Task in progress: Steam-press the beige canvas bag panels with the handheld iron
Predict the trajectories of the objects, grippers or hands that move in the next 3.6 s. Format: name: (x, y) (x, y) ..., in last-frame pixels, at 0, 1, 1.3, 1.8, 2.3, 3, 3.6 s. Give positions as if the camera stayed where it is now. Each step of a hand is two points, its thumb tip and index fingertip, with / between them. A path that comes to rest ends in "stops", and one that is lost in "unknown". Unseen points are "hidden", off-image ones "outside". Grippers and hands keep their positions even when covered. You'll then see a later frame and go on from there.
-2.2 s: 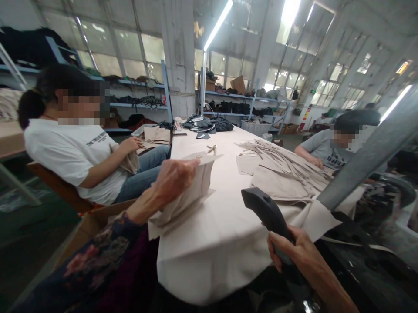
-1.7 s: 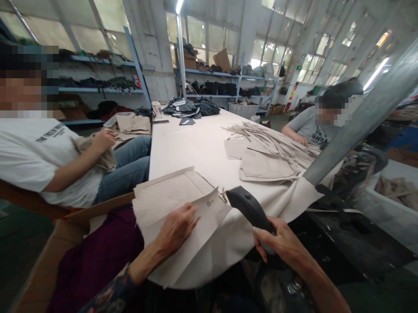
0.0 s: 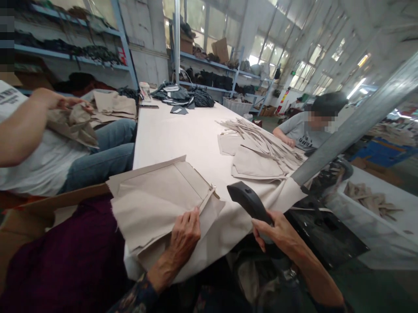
black handheld iron with hose: (251, 205) (206, 200) (217, 185) (208, 208) (207, 193) (200, 181) (176, 163)
beige canvas bag panel: (163, 209) (155, 209) (155, 209) (153, 208) (152, 209) (154, 206) (156, 208)
left hand: (190, 225)/(199, 212) (191, 221)/(197, 209) (189, 221)/(197, 209) (192, 221)/(197, 210) (191, 222)/(198, 224) (189, 223)/(198, 226) (188, 223)/(199, 215)
right hand: (250, 222)/(256, 230) (206, 212)/(212, 218) (217, 198)/(224, 205) (209, 219)/(216, 225) (211, 207)/(220, 212) (199, 190)/(206, 198) (175, 168)/(181, 171)

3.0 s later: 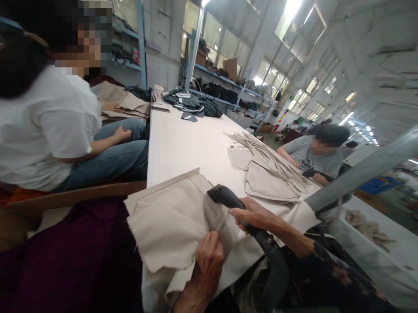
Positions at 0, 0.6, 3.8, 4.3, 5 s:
black handheld iron with hose: (229, 200) (200, 176) (294, 231) (310, 233) (305, 243)
beige canvas bag panel: (173, 222) (172, 226) hidden hidden (128, 216)
beige canvas bag panel: (269, 183) (269, 183) (269, 183) (269, 183) (235, 193)
left hand: (211, 244)/(220, 249) (209, 244)/(220, 235) unknown
right hand: (229, 210)/(236, 220) (198, 181)/(204, 185) (297, 241)/(289, 242) (316, 245)/(305, 243) (310, 261)/(311, 271)

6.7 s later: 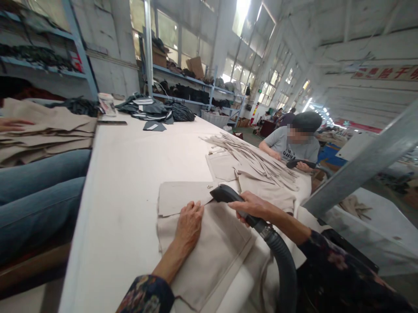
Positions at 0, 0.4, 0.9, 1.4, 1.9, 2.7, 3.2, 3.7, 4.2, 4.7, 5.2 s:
black handheld iron with hose: (229, 197) (208, 188) (217, 196) (210, 198) (193, 221) (195, 259) (198, 307) (234, 299) (237, 300) outside outside
beige canvas bag panel: (204, 239) (200, 238) (202, 237) (198, 242) (201, 234) (203, 224) (225, 263) (230, 302) (235, 301) (220, 294) (209, 299)
left hand: (199, 214)/(204, 208) (198, 213)/(201, 215) (197, 213)/(201, 216) (196, 213)/(203, 215) (188, 219)/(191, 230) unknown
right hand: (230, 205)/(237, 213) (206, 194)/(213, 199) (218, 203)/(227, 209) (207, 207)/(215, 212) (196, 219)/(198, 235) (214, 184)/(214, 187) (242, 213)/(235, 209) (262, 250)/(252, 247) (265, 242)/(256, 239) (254, 232)/(243, 232) (223, 228)/(214, 227)

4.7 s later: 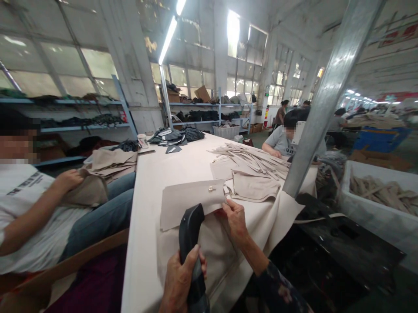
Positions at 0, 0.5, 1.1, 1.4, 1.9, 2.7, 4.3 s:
black handheld iron with hose: (190, 231) (174, 235) (175, 227) (175, 226) (176, 226) (180, 227) (162, 258)
beige canvas bag panel: (199, 233) (200, 247) (200, 242) (200, 240) (201, 240) (197, 241) (218, 224)
left hand: (202, 244)/(202, 254) (187, 242)/(188, 255) (185, 233)/(186, 242) (185, 231)/(186, 242) (185, 232)/(187, 244) (190, 240)/(190, 246) (177, 274)/(181, 272)
right hand: (221, 201)/(216, 203) (209, 206)/(204, 206) (206, 216)/(204, 222) (207, 211)/(205, 214) (220, 197)/(223, 202) (208, 210)/(207, 212) (219, 197)/(209, 190)

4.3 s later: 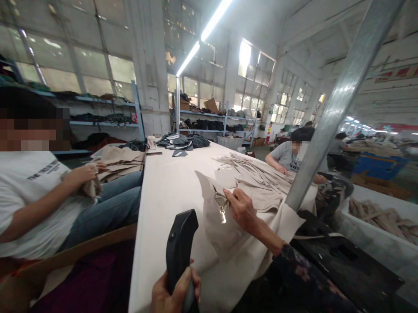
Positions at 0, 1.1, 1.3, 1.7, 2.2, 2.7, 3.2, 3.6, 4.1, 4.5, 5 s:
black handheld iron with hose: (180, 248) (166, 261) (173, 259) (163, 258) (155, 273) (168, 269) (169, 268) (143, 266) (158, 265) (166, 268) (183, 259)
beige canvas bag panel: (229, 224) (215, 229) (216, 228) (215, 229) (213, 227) (213, 226) stops
left hand: (195, 261)/(194, 264) (181, 271)/(181, 284) (185, 265)/(185, 277) (179, 260)/(178, 275) (172, 277)/(176, 296) (181, 276)/(185, 292) (182, 272)/(184, 289) (163, 267)/(160, 280) (177, 273)/(176, 289) (182, 274)/(182, 290) (201, 271)/(199, 287)
right hand: (231, 200)/(221, 193) (197, 244)/(192, 238) (199, 246)/(194, 241) (200, 248)/(196, 243) (197, 241)/(195, 242) (199, 243)/(196, 238) (198, 244)/(195, 239) (199, 244)/(196, 239) (199, 243)/(196, 241) (200, 248)/(196, 244) (237, 236)/(235, 231)

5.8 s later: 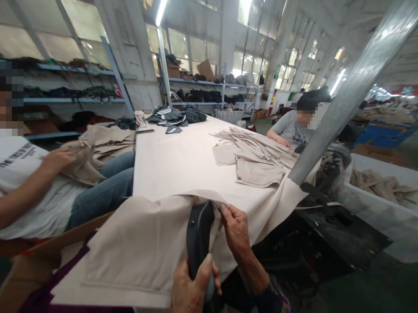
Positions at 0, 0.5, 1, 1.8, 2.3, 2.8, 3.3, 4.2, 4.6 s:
black handheld iron with hose: (200, 237) hidden hidden (159, 254) (177, 240) (157, 229) (152, 238) (153, 240) hidden
beige canvas bag panel: (153, 248) (176, 176) (205, 181) (191, 189) (189, 192) (187, 197) stops
right hand: (222, 205)/(214, 207) (218, 141)/(218, 154) (203, 216)/(196, 215) (189, 204)/(191, 207) (193, 209)/(194, 213) (208, 216)/(206, 216) (189, 227)/(186, 230) (186, 222)/(188, 227) (190, 220)/(183, 222)

